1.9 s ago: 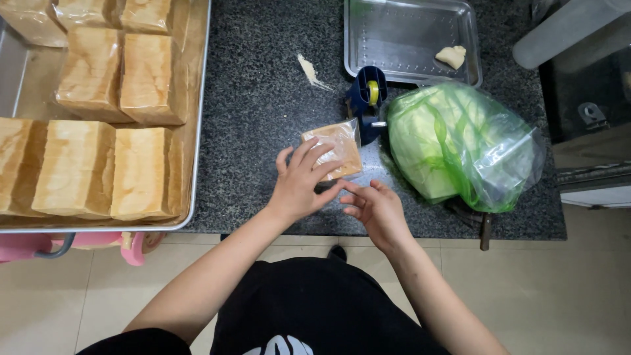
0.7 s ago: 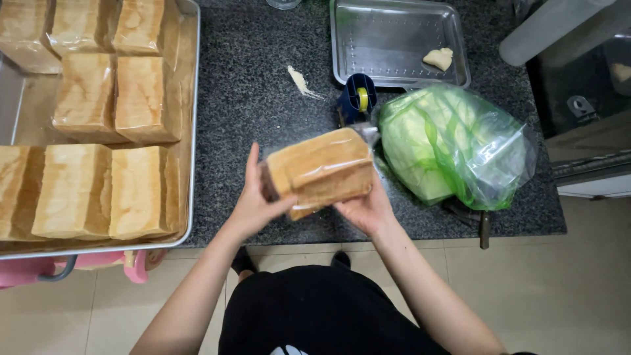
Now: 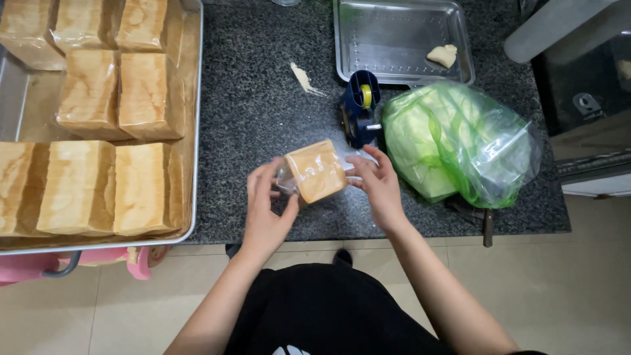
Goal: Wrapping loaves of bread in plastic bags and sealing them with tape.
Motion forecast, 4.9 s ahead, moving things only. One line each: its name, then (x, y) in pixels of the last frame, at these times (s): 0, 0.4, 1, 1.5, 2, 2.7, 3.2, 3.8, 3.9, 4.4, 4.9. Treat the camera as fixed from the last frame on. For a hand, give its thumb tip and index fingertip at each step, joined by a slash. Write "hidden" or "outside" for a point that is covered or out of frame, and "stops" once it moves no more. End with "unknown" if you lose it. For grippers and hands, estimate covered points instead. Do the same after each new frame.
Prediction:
bread loaf in clear wrapper: (315, 172) (313, 174) (308, 173) (306, 173) (306, 174) (308, 171) stops
left hand: (298, 200)/(279, 160) (264, 177)/(271, 177) (281, 171)/(272, 157) (268, 183)/(269, 172) (233, 182)/(246, 181) (294, 208)/(311, 178) (303, 205)/(320, 178) (287, 187)/(266, 175) (291, 185)/(276, 170) (298, 177)/(301, 165) (310, 197)/(308, 171)
right hand: (356, 162)/(366, 147) (363, 156)/(363, 150) (348, 160)/(352, 148) (352, 161)/(345, 150) (384, 148)/(375, 146) (336, 163)/(339, 159) (328, 169)/(330, 146) (302, 193)/(307, 164) (303, 191)/(306, 165) (320, 189)/(308, 171) (322, 185)/(311, 186)

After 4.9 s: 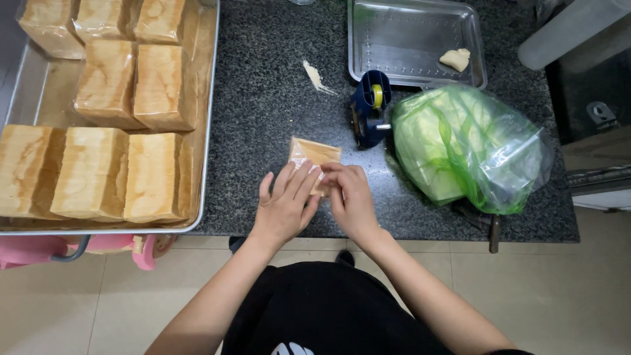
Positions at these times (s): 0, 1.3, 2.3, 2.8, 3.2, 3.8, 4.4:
small strip of clear tape: hidden hidden (381, 126) (375, 152) (345, 158) (318, 164) (308, 163)
right hand: (332, 182)/(321, 183) (388, 114)/(391, 119) (383, 123)/(382, 145) (379, 141)/(374, 145) (349, 155)/(347, 158) (325, 160)/(326, 169) (318, 165)/(322, 174)

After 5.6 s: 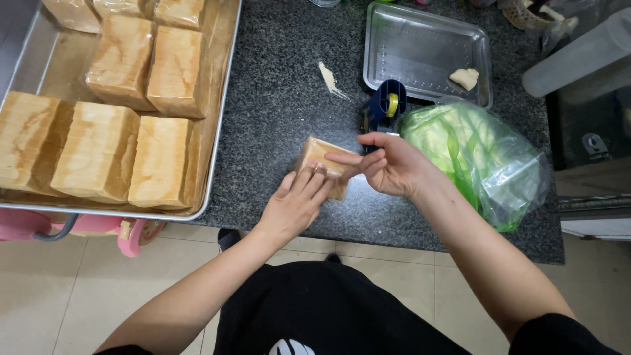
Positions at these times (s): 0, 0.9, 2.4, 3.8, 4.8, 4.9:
bread loaf in clear wrapper: (325, 168) (326, 167) (115, 43) (50, 51) stops
golden bread loaf: (163, 162) (163, 162) (163, 162) (163, 162) (197, 129) (253, 131)
left hand: (318, 198)/(331, 177) (317, 199)/(333, 167) (52, 59)/(79, 57) (89, 65)/(44, 34) (209, 173)/(171, 126) (266, 173)/(260, 124)
right hand: (366, 142)/(345, 154) (379, 173)/(361, 171) (365, 172)/(360, 163) (282, 154)/(281, 153) (276, 131)/(261, 139) (302, 153)/(288, 162)

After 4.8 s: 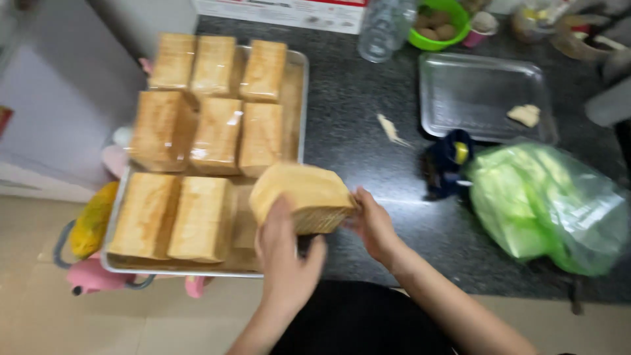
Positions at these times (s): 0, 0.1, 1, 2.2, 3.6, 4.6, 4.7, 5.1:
golden bread loaf: (302, 198) (343, 193) (421, 217) stops
clear plastic bag: (584, 212) (584, 212) (596, 228) (490, 282) (410, 294) (380, 216) (381, 204) (385, 198)
left hand: (319, 241)/(288, 201) (366, 236)/(358, 192) (424, 241)/(428, 215) (491, 269)/(489, 266) (404, 253)/(400, 265) (385, 191)/(382, 190) (382, 211)/(379, 194) (383, 202)/(382, 205)
right hand: (362, 191)/(345, 196) (380, 206)/(364, 213) (619, 234)/outside (553, 279)/(537, 256) (452, 232)/(445, 238) (419, 207)/(428, 196) (419, 209)/(431, 198) (428, 209)/(421, 215)

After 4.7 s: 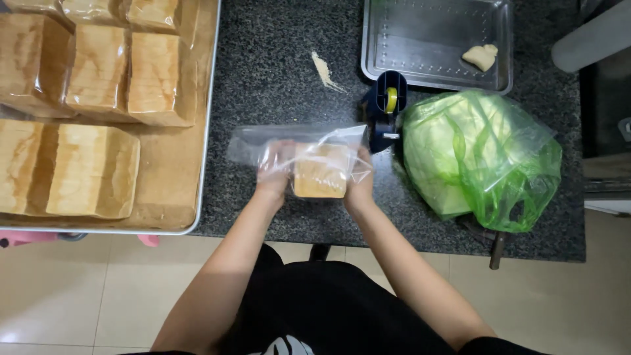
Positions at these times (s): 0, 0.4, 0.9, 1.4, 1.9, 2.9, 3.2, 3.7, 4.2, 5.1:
golden bread loaf: (320, 171) (320, 171) (320, 171) (320, 171) (320, 179) (284, 153) (286, 155) (275, 204) (277, 178) (289, 168)
clear plastic bag: (304, 155) (308, 148) (308, 159) (316, 170) (335, 181) (287, 133) (292, 142) (293, 186) (298, 144) (301, 159)
left hand: (296, 163)/(294, 145) (288, 155)/(293, 157) (290, 177)/(292, 171) (298, 173)/(299, 172) (285, 178)/(278, 169) (297, 218)/(271, 170) (269, 185)/(268, 192) (254, 139)/(250, 153) (333, 230)/(318, 182) (270, 225)/(239, 153)
right hand: (335, 161)/(350, 149) (347, 160)/(340, 167) (338, 175)/(347, 169) (328, 180)/(341, 166) (339, 171)/(346, 164) (301, 213)/(310, 159) (335, 176)/(329, 165) (325, 220)/(319, 165) (308, 150)/(314, 100) (326, 219)/(339, 163)

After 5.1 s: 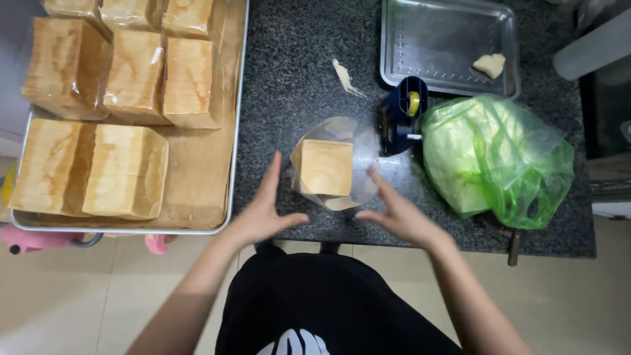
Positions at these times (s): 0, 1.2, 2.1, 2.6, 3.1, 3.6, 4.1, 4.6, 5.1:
golden bread loaf: (325, 168) (326, 173) (314, 192) (316, 180) (325, 174) (325, 177) (321, 171) (325, 180) (325, 175)
clear plastic bag: (333, 161) (329, 159) (331, 137) (332, 121) (330, 166) (331, 163) (331, 153) (318, 179) (331, 158)
left hand: (306, 222)/(277, 153) (337, 198)/(309, 176) (364, 172)/(360, 179) (377, 158)/(364, 165) (401, 65)/(414, 57) (302, 194)/(288, 162) (307, 188)/(286, 159) (308, 189)/(292, 161) (310, 187)/(287, 157)
right hand: (358, 217)/(369, 165) (351, 175)/(358, 151) (344, 189)/(350, 168) (348, 181)/(345, 166) (346, 190)/(355, 167) (370, 163)/(370, 138) (310, 197)/(296, 188) (302, 169)/(301, 167) (388, 158)/(404, 135)

